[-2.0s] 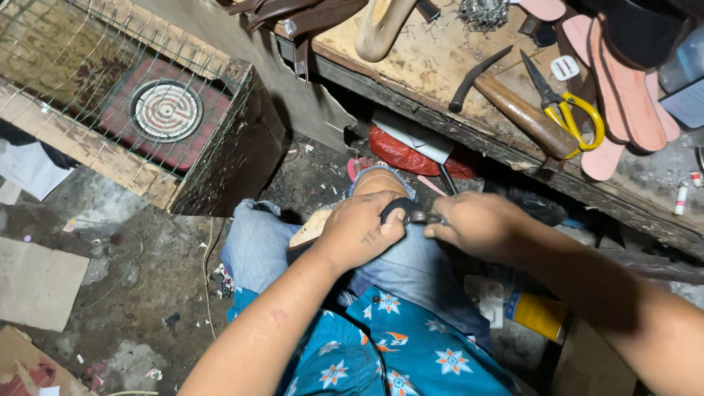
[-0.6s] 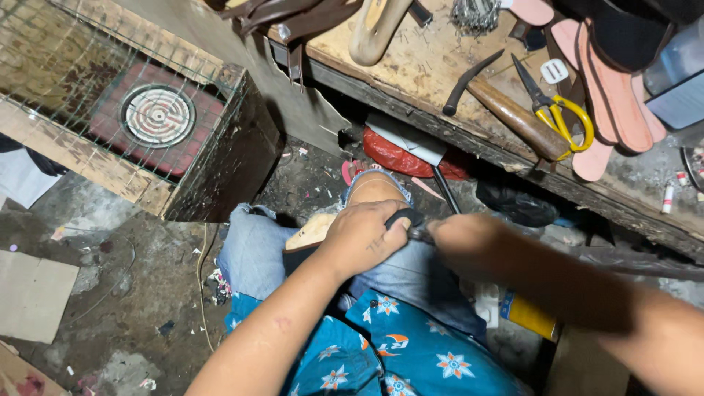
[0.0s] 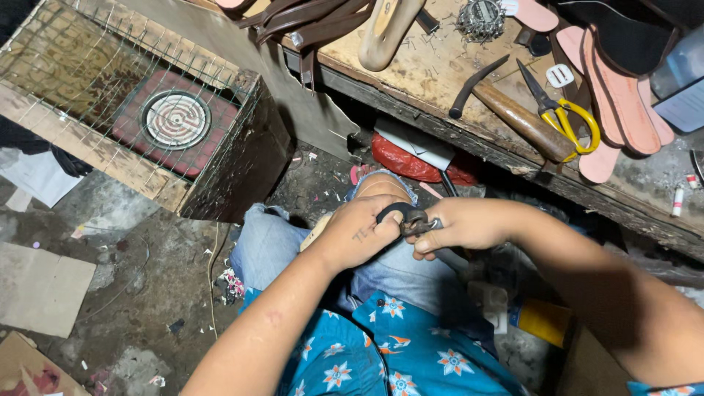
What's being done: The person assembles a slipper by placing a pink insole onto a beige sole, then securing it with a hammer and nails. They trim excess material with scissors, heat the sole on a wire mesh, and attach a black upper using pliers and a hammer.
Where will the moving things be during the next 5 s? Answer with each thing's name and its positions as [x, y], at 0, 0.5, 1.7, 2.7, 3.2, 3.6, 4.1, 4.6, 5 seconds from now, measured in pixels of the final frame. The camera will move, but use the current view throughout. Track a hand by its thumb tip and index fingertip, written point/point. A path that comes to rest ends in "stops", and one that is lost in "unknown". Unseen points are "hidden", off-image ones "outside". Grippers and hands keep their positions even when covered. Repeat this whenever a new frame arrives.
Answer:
metal pincer pliers: [427, 225] [442, 235] [426, 217] [424, 275] stops
wooden-handled cobbler hammer: [512, 113] [512, 113] [512, 113] [512, 113] [494, 114] [468, 198] [473, 218] [457, 200] [446, 191]
left hand: [400, 220]/[407, 216] [387, 201]/[403, 199] [396, 210]/[409, 212] [400, 227]/[398, 212] [397, 229]/[394, 216] [397, 227]/[395, 216] [398, 229]/[397, 216] [403, 235]/[398, 219] [402, 236]/[395, 220]
right hand: [421, 249]/[423, 254] [430, 261]/[423, 246] [416, 249]/[441, 260] [430, 270]/[438, 255] [488, 146]/[502, 127] [459, 228]/[463, 201] [457, 243]/[464, 221] [432, 216]/[440, 220] [420, 217]/[424, 224]

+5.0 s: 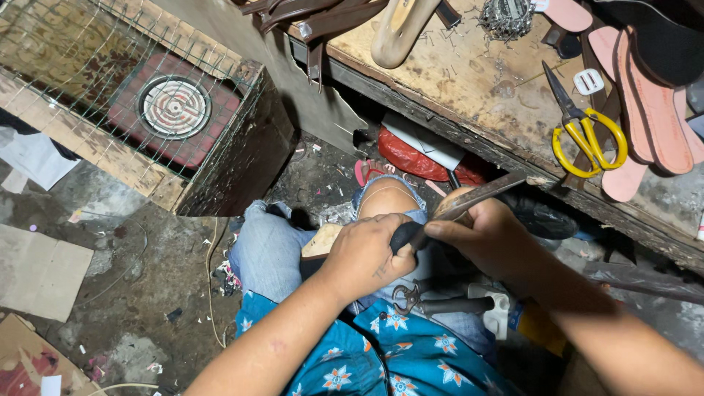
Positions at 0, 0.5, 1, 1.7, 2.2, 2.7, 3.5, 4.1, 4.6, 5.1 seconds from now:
shoe last with black upper and pink insole: [363, 243] [362, 230] [337, 242] [339, 235] [334, 243] [257, 231] [206, 253] [218, 252] [231, 260] [260, 285]
metal pincer pliers: [433, 300] [433, 300] [433, 300] [433, 300] [433, 300] [433, 300] [370, 297] [284, 212] [304, 288] [336, 289]
wooden-handled cobbler hammer: [464, 213] [441, 256] [433, 224] [399, 226] [382, 206] [500, 104] [478, 139] stops
left hand: [410, 251]/[403, 233] [397, 237]/[395, 217] [333, 201]/[337, 168] [304, 157]/[344, 168] [314, 177]/[336, 166] [281, 237]/[276, 198] [221, 236]/[201, 214] [240, 246]/[224, 222] [259, 269]/[242, 229] [297, 305]/[289, 262]
right hand: [430, 231]/[433, 239] [400, 245]/[413, 235] [412, 244]/[415, 232] [357, 242]/[356, 194] [393, 229]/[409, 208] [501, 139]/[527, 106] [380, 304]/[367, 288] [273, 223]/[279, 208] [330, 307]/[295, 289] [340, 300]/[336, 302]

